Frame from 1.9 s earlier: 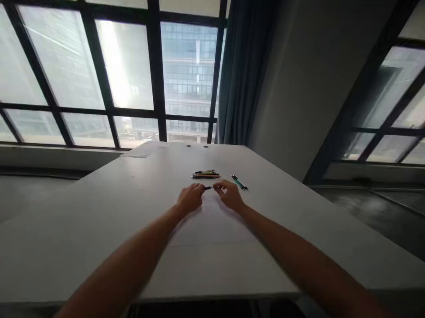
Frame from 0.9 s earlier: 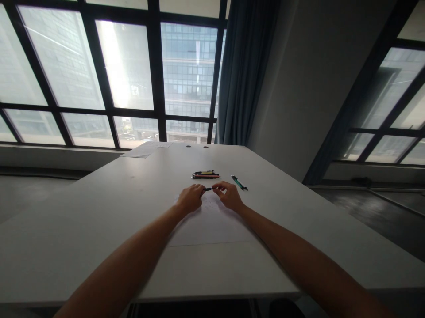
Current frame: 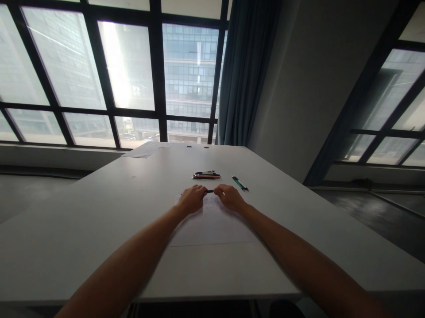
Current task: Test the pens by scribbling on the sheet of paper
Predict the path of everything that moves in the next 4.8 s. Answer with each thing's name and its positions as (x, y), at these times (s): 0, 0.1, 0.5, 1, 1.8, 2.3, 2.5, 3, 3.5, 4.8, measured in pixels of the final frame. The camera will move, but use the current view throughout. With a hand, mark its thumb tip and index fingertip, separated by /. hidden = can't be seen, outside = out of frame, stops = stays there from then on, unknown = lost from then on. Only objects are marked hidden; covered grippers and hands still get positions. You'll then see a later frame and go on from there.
blue pen: (208, 191) (208, 191) (209, 192) (209, 192) (211, 181) (217, 187) (217, 187) (218, 187) (236, 180) (229, 190)
left hand: (205, 193)/(208, 193) (205, 193)/(208, 193) (206, 194)/(208, 194) (205, 194)/(209, 194) (205, 190)/(204, 194) (214, 203)/(221, 198) (211, 201)/(218, 200) (211, 202)/(219, 201) (203, 201)/(204, 198) (202, 204)/(202, 200)
right hand: (214, 190)/(215, 193) (214, 191)/(214, 192) (214, 192)/(214, 195) (215, 192)/(214, 195) (217, 185)/(215, 178) (216, 193)/(210, 188) (216, 193)/(210, 189) (218, 191)/(213, 182) (221, 182)/(224, 184) (222, 187)/(219, 187)

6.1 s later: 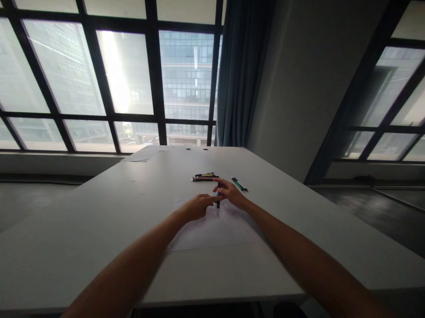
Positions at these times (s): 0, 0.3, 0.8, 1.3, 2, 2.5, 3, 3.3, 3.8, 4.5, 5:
blue pen: (218, 196) (247, 177) (252, 185) (245, 186) stops
orange pen: (205, 180) (205, 180) (205, 180) (205, 180) (205, 180) (205, 180) (205, 180) (209, 182) (211, 190) stops
left hand: (207, 205)/(223, 199) (206, 198)/(209, 197) (204, 204)/(205, 204) (204, 204)/(205, 204) (203, 203)/(204, 203) (204, 204)/(205, 204) (203, 204)/(205, 204) (201, 199)/(206, 194) (203, 192)/(206, 191) (203, 192)/(201, 192) (203, 192)/(200, 195)
right hand: (218, 188)/(213, 178) (244, 178)/(247, 171) (253, 190)/(251, 184) (251, 189)/(248, 184) (238, 183)/(236, 181) (217, 179)/(216, 178) (219, 181)/(217, 181) (223, 180)/(218, 180) (219, 188)/(215, 188) (222, 190)/(219, 192) (222, 189)/(220, 190)

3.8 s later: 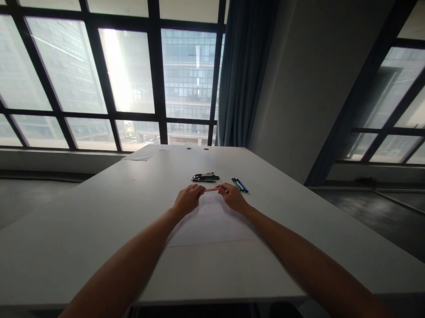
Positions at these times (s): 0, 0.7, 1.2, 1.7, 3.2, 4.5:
left hand: (202, 192)/(205, 191) (202, 192)/(201, 192) (202, 192)/(200, 195) (202, 182)/(199, 182) (206, 193)/(205, 195) (200, 194)/(201, 195)
right hand: (219, 188)/(215, 188) (221, 190)/(219, 192) (221, 190)/(220, 190) (219, 192)/(217, 193) (219, 192)/(219, 202) (217, 192)/(217, 196)

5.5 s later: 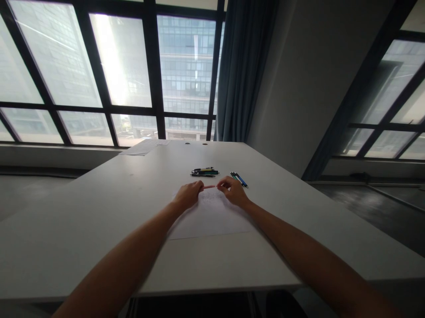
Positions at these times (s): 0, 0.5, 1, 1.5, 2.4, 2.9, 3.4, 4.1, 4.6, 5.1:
orange pen: (207, 187) (202, 185) (203, 184) (202, 185) (201, 189) (201, 188) (192, 187) (182, 189) (187, 188) (189, 187)
small orange pen tip: (218, 185) (221, 182) (222, 181) (224, 179) (220, 180) hidden hidden hidden hidden hidden
right hand: (218, 187)/(218, 186) (222, 183)/(219, 183) (224, 183)/(220, 182) (224, 183)/(222, 178) (224, 181)/(218, 179) (212, 187)/(211, 186) stops

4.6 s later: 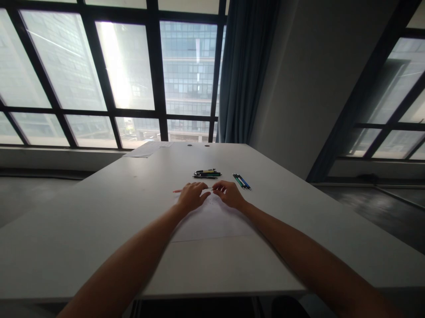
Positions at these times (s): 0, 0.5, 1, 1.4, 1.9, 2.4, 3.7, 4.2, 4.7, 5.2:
orange pen: (189, 190) (192, 188) (191, 189) (190, 189) (190, 190) (186, 193) (184, 191) (183, 191) (184, 190) (200, 191)
thin pen refill: (209, 189) (210, 189) (210, 189) hidden hidden hidden (218, 185) stops
left hand: (210, 193)/(207, 189) (208, 191)/(209, 191) (208, 190)/(208, 191) (207, 191)/(208, 188) (208, 192)/(209, 189) (208, 199)/(203, 197) (203, 188)/(203, 191) (202, 187)/(201, 189) (195, 193)/(204, 184) (196, 196)/(211, 191)
right hand: (213, 191)/(213, 189) (213, 189)/(213, 189) (214, 190)/(213, 190) (223, 186)/(223, 187) (221, 186)/(222, 188) (231, 185)/(229, 185) (224, 185)/(223, 186) (224, 185)/(224, 186) (223, 189)/(224, 192) (229, 186)/(227, 187)

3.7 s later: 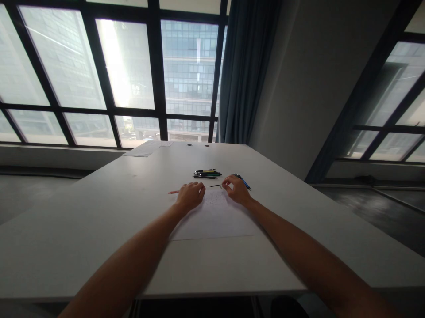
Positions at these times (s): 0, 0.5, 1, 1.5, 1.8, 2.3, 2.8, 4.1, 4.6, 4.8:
orange pen: (184, 191) (183, 190) (184, 189) (200, 190) (201, 189) (201, 189) (200, 191) (188, 185) (197, 184) (195, 186)
left hand: (203, 188)/(203, 191) (202, 187)/(201, 189) (195, 193)/(204, 184) (196, 196)/(211, 191) (192, 189)/(200, 183) (202, 192)/(207, 186) (207, 194)/(205, 194) (199, 183)/(200, 183) (202, 183)/(204, 180) (204, 183)/(208, 181)
right hand: (224, 185)/(223, 186) (224, 185)/(224, 187) (223, 189)/(224, 192) (229, 186)/(227, 187) (233, 184)/(230, 186) (223, 189)/(224, 191) (223, 191)/(223, 192) (226, 181)/(224, 184) (222, 185)/(220, 184) (222, 187)/(221, 188)

